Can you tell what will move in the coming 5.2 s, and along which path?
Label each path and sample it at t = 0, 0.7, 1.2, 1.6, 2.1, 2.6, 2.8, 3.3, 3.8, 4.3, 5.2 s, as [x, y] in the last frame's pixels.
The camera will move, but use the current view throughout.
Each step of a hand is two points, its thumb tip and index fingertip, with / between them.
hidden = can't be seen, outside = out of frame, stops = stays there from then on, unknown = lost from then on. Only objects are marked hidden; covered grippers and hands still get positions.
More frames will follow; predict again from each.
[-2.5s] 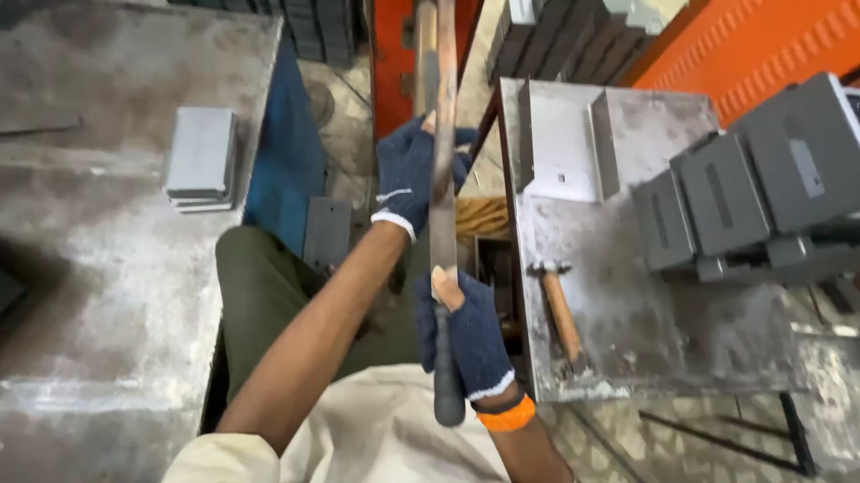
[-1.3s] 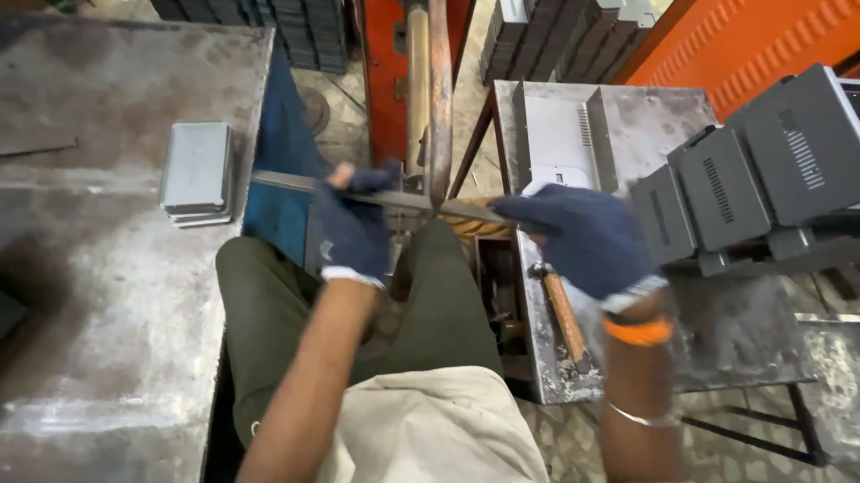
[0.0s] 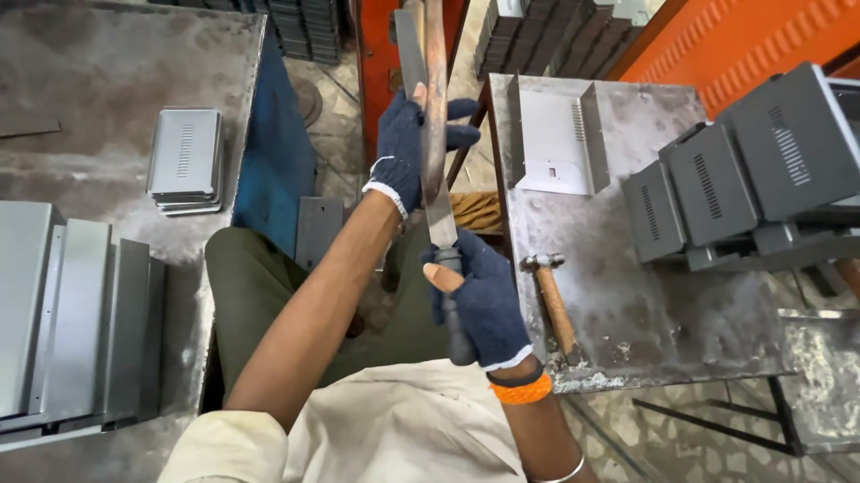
flat metal file with black handle: [435, 195] [441, 195] [447, 183] [445, 191] [496, 151] [546, 146] [547, 142] [540, 126] [535, 136] [509, 144] [488, 149]
grey sheet-metal chassis: [24, 306] [24, 306] [24, 306] [24, 306] [24, 306] [24, 306] [24, 306] [24, 306] [24, 306] [24, 306] outside
left hand: [412, 91]/[431, 86] [431, 81]/[464, 102] [436, 79]/[455, 84] [429, 90]/[451, 88] [370, 81]/[378, 74] [370, 181]/[376, 191] [365, 222]/[375, 230] outside/[739, 279] unknown
right hand: [435, 274]/[432, 249] [422, 243]/[420, 283] [423, 255]/[423, 272] [422, 265]/[419, 275] [459, 219]/[461, 228] [534, 198]/[538, 189] [540, 185]/[543, 170] [526, 157]/[530, 165] [521, 176]/[529, 167] [518, 184]/[534, 187] [92, 199]/[29, 138]

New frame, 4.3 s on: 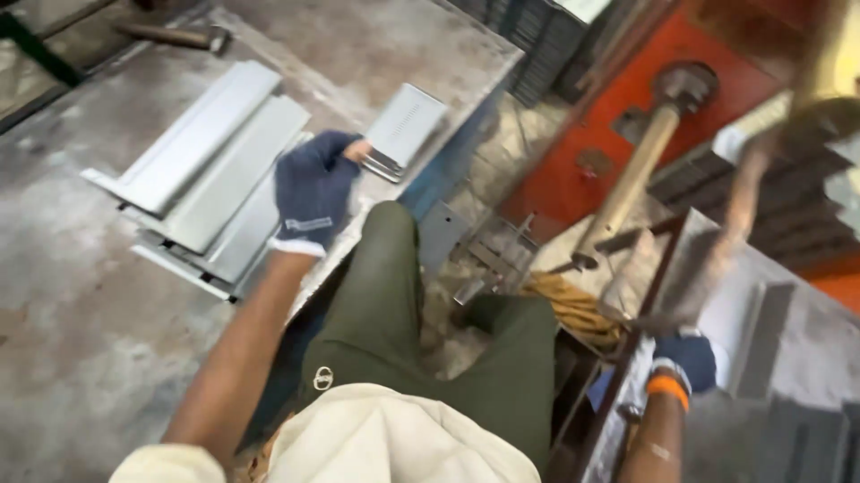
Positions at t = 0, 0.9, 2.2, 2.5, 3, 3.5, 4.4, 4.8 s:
flat metal file with black handle: [692, 295] [747, 397] stops
grey sheet-metal chassis: [195, 141] [340, 94] [502, 199] [705, 198] outside [698, 318] [678, 328] [697, 301]
grey vented side plate: [406, 125] hidden [393, 196] [408, 210] [473, 291] [500, 256] [568, 279] [590, 276]
left hand: [356, 154]/[353, 140] [340, 127]/[360, 85] [382, 178]/[424, 207] [404, 202]/[443, 214] [460, 260]/[514, 263] [458, 255]/[544, 269] [583, 259]/[555, 284] [589, 376]/[584, 244]
right hand: [666, 331]/[678, 344] [370, 130]/[375, 71] [477, 228]/[536, 228] [664, 246]/[740, 264] [842, 443]/outside [684, 354]/[672, 355] [621, 360]/[634, 346] [673, 347]/[676, 338]

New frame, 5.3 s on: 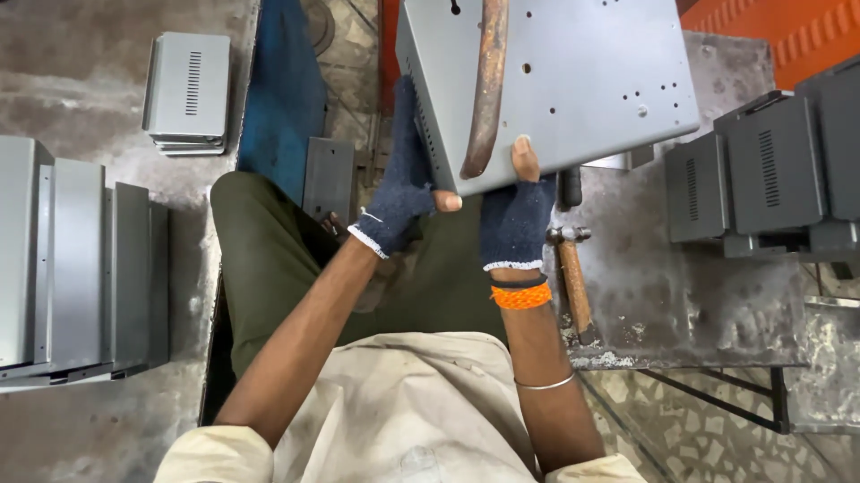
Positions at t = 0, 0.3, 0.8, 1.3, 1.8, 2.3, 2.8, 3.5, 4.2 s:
grey sheet-metal chassis: [551, 81] [554, 72] [554, 72] [530, 98] [545, 82] [541, 89] [544, 58] [531, 43] [477, 64]
grey vented side plate: [422, 118] [425, 115] [421, 120] [487, 205] [497, 197] [498, 205] [520, 180] [516, 177] [438, 181]
left hand: [465, 211]/[410, 86] [467, 210]/[409, 79] [436, 176]/[394, 86] [413, 141]/[438, 109] [425, 140]/[449, 116] [423, 153]/[446, 129] [450, 142]/[456, 105] [465, 165]/[421, 91] [387, 154]/[364, 98]
right hand: [523, 151]/[512, 145] [524, 148]/[512, 137] [534, 129]/[540, 119] [593, 145]/[583, 135] [594, 135]/[590, 129] [594, 143]/[590, 138] [610, 112]/[606, 97] [600, 101]/[592, 93] [534, 120]/[528, 111]

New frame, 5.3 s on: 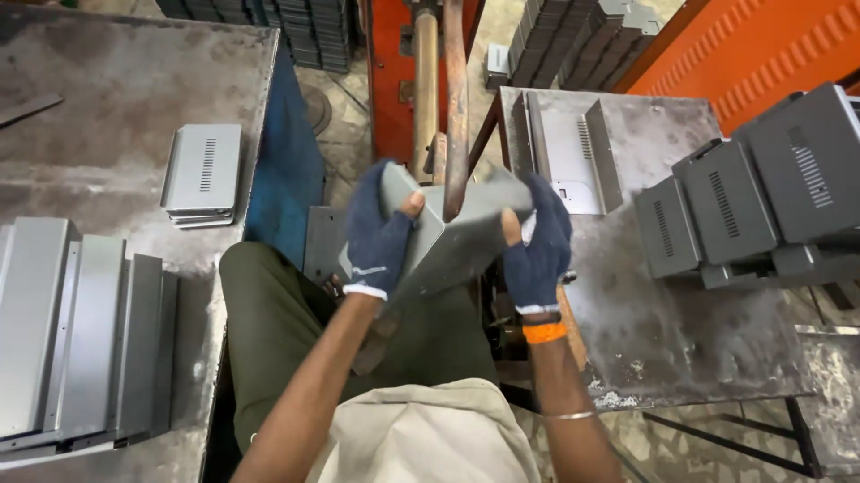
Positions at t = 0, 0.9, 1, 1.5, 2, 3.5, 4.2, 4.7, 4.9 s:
grey sheet-metal chassis: [450, 235] [531, 184] [531, 183] [531, 201] [517, 184] [360, 253] [324, 177] stops
grey vented side plate: [396, 241] [417, 204] [417, 207] [416, 203] [415, 200] [467, 280] [461, 211] stops
left hand: [423, 187]/[387, 160] [437, 226]/[417, 160] [438, 227]/[416, 162] [438, 243]/[420, 176] [419, 202]/[414, 147] [406, 221]/[386, 253] [398, 164]/[381, 165] [401, 166]/[388, 161] [401, 164]/[393, 157]
right hand: [499, 212]/[524, 182] [475, 171]/[491, 178] [472, 169]/[490, 176] [476, 190]/[492, 201] [474, 170]/[486, 178] [497, 262]/[514, 213] [440, 237]/[459, 184] stops

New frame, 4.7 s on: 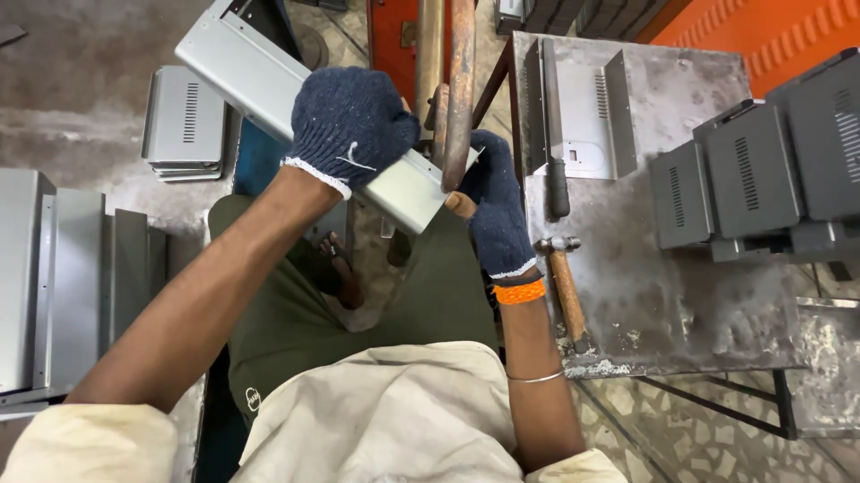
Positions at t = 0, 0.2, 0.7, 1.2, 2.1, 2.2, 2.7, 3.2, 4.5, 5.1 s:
grey sheet-metal chassis: [316, 121] [315, 120] [313, 118] [321, 108] [329, 149] [321, 187] [442, 270] [451, 268] [620, 428] [701, 350]
grey vented side plate: [466, 168] [459, 170] [456, 169] [450, 159] [461, 218] [456, 253] [496, 290] [510, 287] outside [819, 368]
ball-peen hammer with wooden handle: [566, 288] [566, 288] [566, 288] [566, 288] [566, 288] [566, 288] [586, 330] [451, 410] [563, 292] [563, 292]
left hand: [400, 117]/[385, 110] [400, 115]/[390, 107] [405, 123]/[391, 117] [414, 105]/[399, 107] [411, 139]/[388, 160] [401, 169]/[376, 190] [390, 223]/[375, 263] [398, 233]/[392, 266] [673, 454]/[642, 451] [632, 399]/[637, 389]
right hand: [438, 197]/[462, 138] [436, 196]/[462, 137] [442, 206]/[466, 147] [516, 134]/[471, 129] [514, 184]/[519, 158] [522, 218]/[551, 207] [583, 285]/[581, 301] [429, 374]/[444, 359] [760, 430]/[717, 435] [619, 340]/[636, 340]

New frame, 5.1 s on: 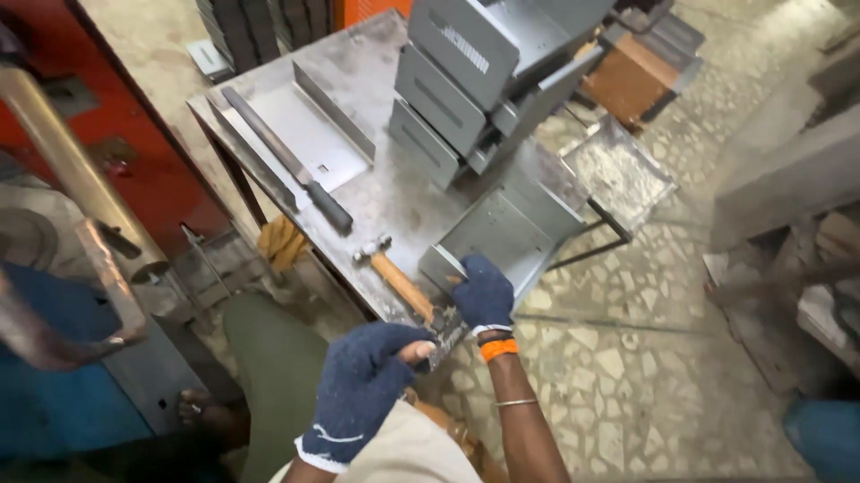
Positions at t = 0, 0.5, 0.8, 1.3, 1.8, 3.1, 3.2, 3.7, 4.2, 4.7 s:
grey sheet-metal chassis: [508, 239] [531, 182] [518, 172] [503, 153] [479, 136] [460, 207] [460, 207] [460, 207] hidden hidden
grey vented side plate: [554, 201] [568, 146] [557, 133] [539, 116] [517, 101] [479, 191] [479, 191] hidden hidden hidden
left hand: [423, 352]/[424, 338] [429, 336]/[431, 340] [429, 333]/[432, 338] [426, 324]/[430, 333] [413, 279]/[419, 280] [270, 303]/[271, 294] [152, 350]/[149, 348] outside outside outside
right hand: [455, 279]/[465, 269] [474, 204]/[483, 194] [461, 192]/[475, 187] [443, 169]/[455, 162] [425, 157]/[440, 157] [295, 295]/[305, 289] [216, 360]/[224, 349] outside outside [35, 426]/[63, 359]

